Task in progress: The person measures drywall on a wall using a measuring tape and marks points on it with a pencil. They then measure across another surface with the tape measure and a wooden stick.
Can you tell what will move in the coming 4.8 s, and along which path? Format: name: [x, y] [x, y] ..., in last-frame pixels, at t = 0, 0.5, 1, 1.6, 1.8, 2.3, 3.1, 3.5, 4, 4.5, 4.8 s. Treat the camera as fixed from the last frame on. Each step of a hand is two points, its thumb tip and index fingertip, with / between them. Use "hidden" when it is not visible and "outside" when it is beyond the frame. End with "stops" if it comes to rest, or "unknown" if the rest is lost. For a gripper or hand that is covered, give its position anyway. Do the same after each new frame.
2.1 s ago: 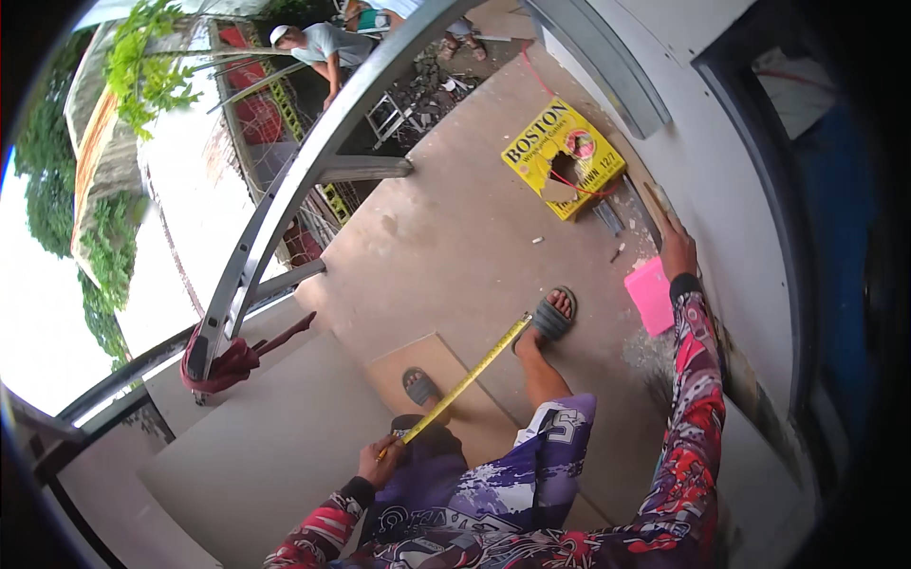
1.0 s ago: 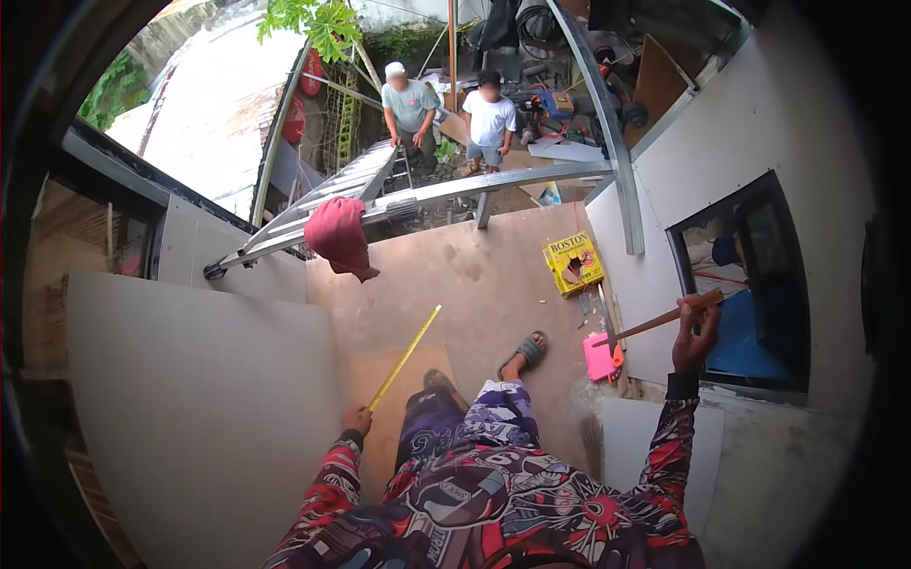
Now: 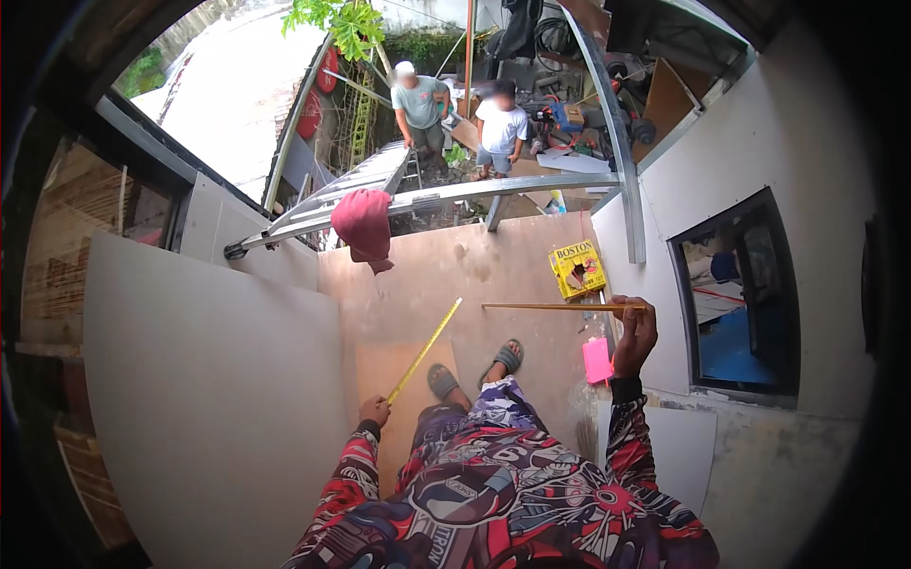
yellow tape measure: [417, 361] [416, 363] [414, 362] [415, 363] [417, 363] [392, 385] hidden hidden hidden hidden hidden
thin wooden stick: [567, 307] [557, 310] [548, 312] [549, 316] [549, 318] [555, 319] [510, 350] [494, 349] [478, 336] [475, 293] [481, 306]
yellow pencil: hidden hidden hidden hidden hidden hidden [495, 340] [481, 341] [477, 346] [470, 301] [463, 305]
small white drywall panel: [669, 455] [669, 455] [669, 455] [669, 455] [669, 455] [669, 455] [669, 455] [669, 455] [669, 455] [669, 455] [645, 458]
left hand: [386, 401]/[388, 404] [386, 404]/[388, 406] [384, 401]/[387, 403] [394, 386]/[395, 390] [399, 382]/[399, 385] [401, 381]/[393, 383] [507, 356]/[515, 333] [487, 351]/[498, 335] [485, 335]/[488, 329] [483, 303]/[484, 299] [482, 305]/[483, 301]
right hand: [631, 308]/[629, 301] [630, 307]/[621, 302] [622, 309]/[609, 305] [613, 319]/[603, 313] [613, 322]/[604, 315] [615, 322]/[607, 315] [509, 350]/[507, 338] [528, 362]/[531, 347] [589, 418]/[600, 410] [682, 436]/[703, 431] [673, 441]/[699, 432]

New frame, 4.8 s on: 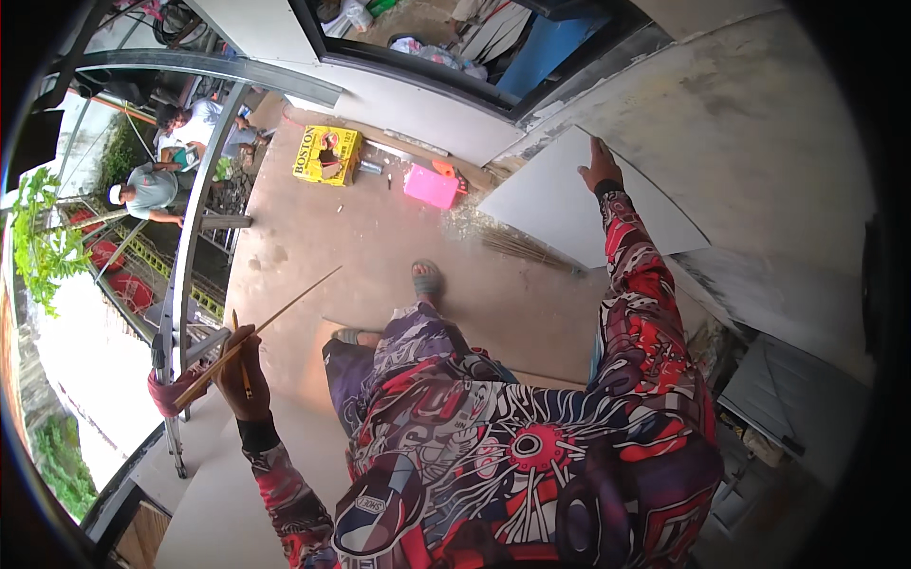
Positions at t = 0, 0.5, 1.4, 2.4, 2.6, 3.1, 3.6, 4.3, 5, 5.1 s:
thin wooden stick: [253, 336] [277, 256] [540, 148] [566, 162] [565, 169] [566, 165] [553, 161] [554, 170] stops
yellow pencil: [242, 356] [270, 274] [510, 174] [534, 175] [535, 179] [541, 171] hidden hidden hidden hidden
small white drywall panel: [576, 202] [573, 207] [586, 233] [601, 239] [601, 239] [601, 237] [595, 231] [540, 235] [546, 238] [548, 237]
left hand: [251, 336]/[251, 330] [291, 256]/[291, 248] [534, 165]/[526, 164] [554, 174]/[548, 171] [552, 174]/[550, 171] [560, 170]/[555, 168] [528, 155]/[523, 154] [328, 400]/[329, 401] [343, 354]/[341, 352] [350, 364]/[349, 361]
right hand: [581, 167]/[594, 136] [578, 164]/[594, 136] [520, 196]/[533, 183] [514, 185]/[522, 177] [514, 184]/[523, 179] [520, 181]/[528, 176] [520, 180]/[525, 173] [539, 185]/[539, 173] [549, 183]/[547, 169] [550, 184]/[548, 170]

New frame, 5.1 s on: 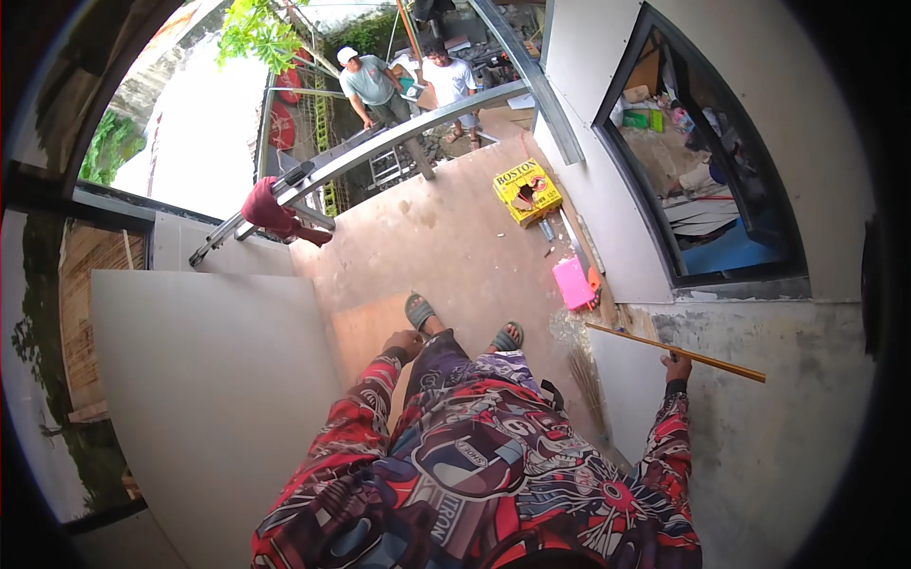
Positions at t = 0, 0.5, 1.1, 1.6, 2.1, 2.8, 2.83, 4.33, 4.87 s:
thin wooden stick: [678, 351] [676, 350] [675, 350] [679, 345] [680, 345] [676, 362] [676, 363] [678, 358] [698, 348]
left hand: [421, 345]/[421, 342] [427, 338]/[427, 335] [427, 347]/[427, 343] [430, 344]/[432, 341] [411, 337]/[411, 333] [417, 338]/[415, 334] [416, 338]/[414, 334] [429, 325]/[426, 320] [419, 333]/[418, 329]
right hand: [661, 357]/[668, 346] [660, 357]/[667, 346] [660, 360]/[662, 342] [663, 357]/[665, 339] [656, 350]/[661, 338] [650, 359]/[657, 349] [650, 360]/[656, 350] [662, 361]/[667, 347] [700, 339]/[696, 339]

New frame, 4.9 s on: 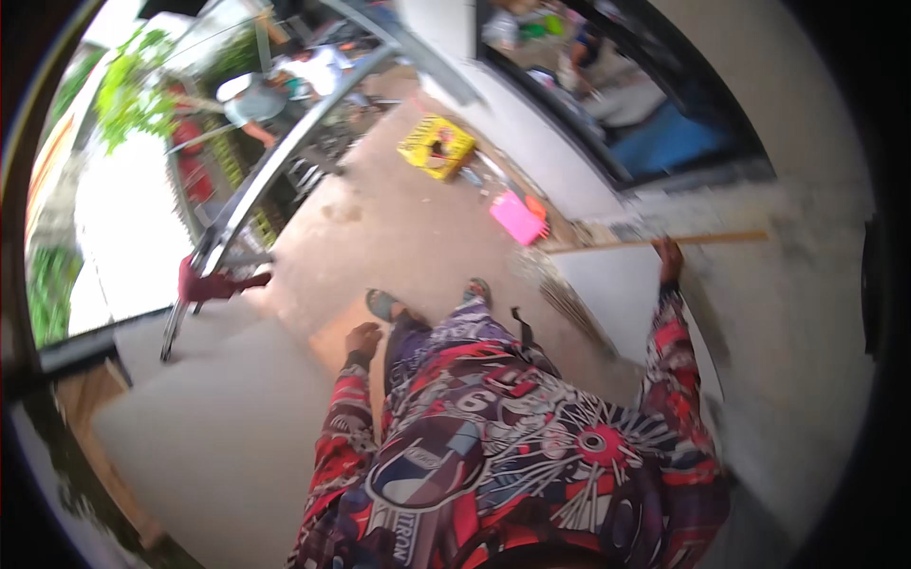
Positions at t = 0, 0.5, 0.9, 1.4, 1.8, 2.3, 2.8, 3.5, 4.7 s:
thin wooden stick: [660, 242] [656, 222] [651, 229] [652, 209] [582, 205] [507, 197] [458, 184] [409, 114] [370, 80]
yellow pencil: hidden hidden hidden hidden hidden hidden hidden [328, 314] [375, 293]
small white drywall panel: [626, 302] [617, 285] [625, 288] stops
left hand: [379, 334]/[377, 329] [364, 337]/[362, 331] [375, 333]/[372, 327] [366, 336]/[366, 334] [355, 324]/[356, 325] [319, 323]/[322, 322] [289, 313]/[293, 312] [332, 306]/[334, 309] [383, 292]/[377, 288]
right hand: [659, 233]/[655, 233] [654, 218]/[653, 221] [667, 221]/[662, 220] [662, 199]/[657, 199] [578, 203]/[577, 201] [506, 195]/[505, 191] [455, 182]/[453, 179] [404, 108]/[407, 105] [357, 70]/[360, 66]

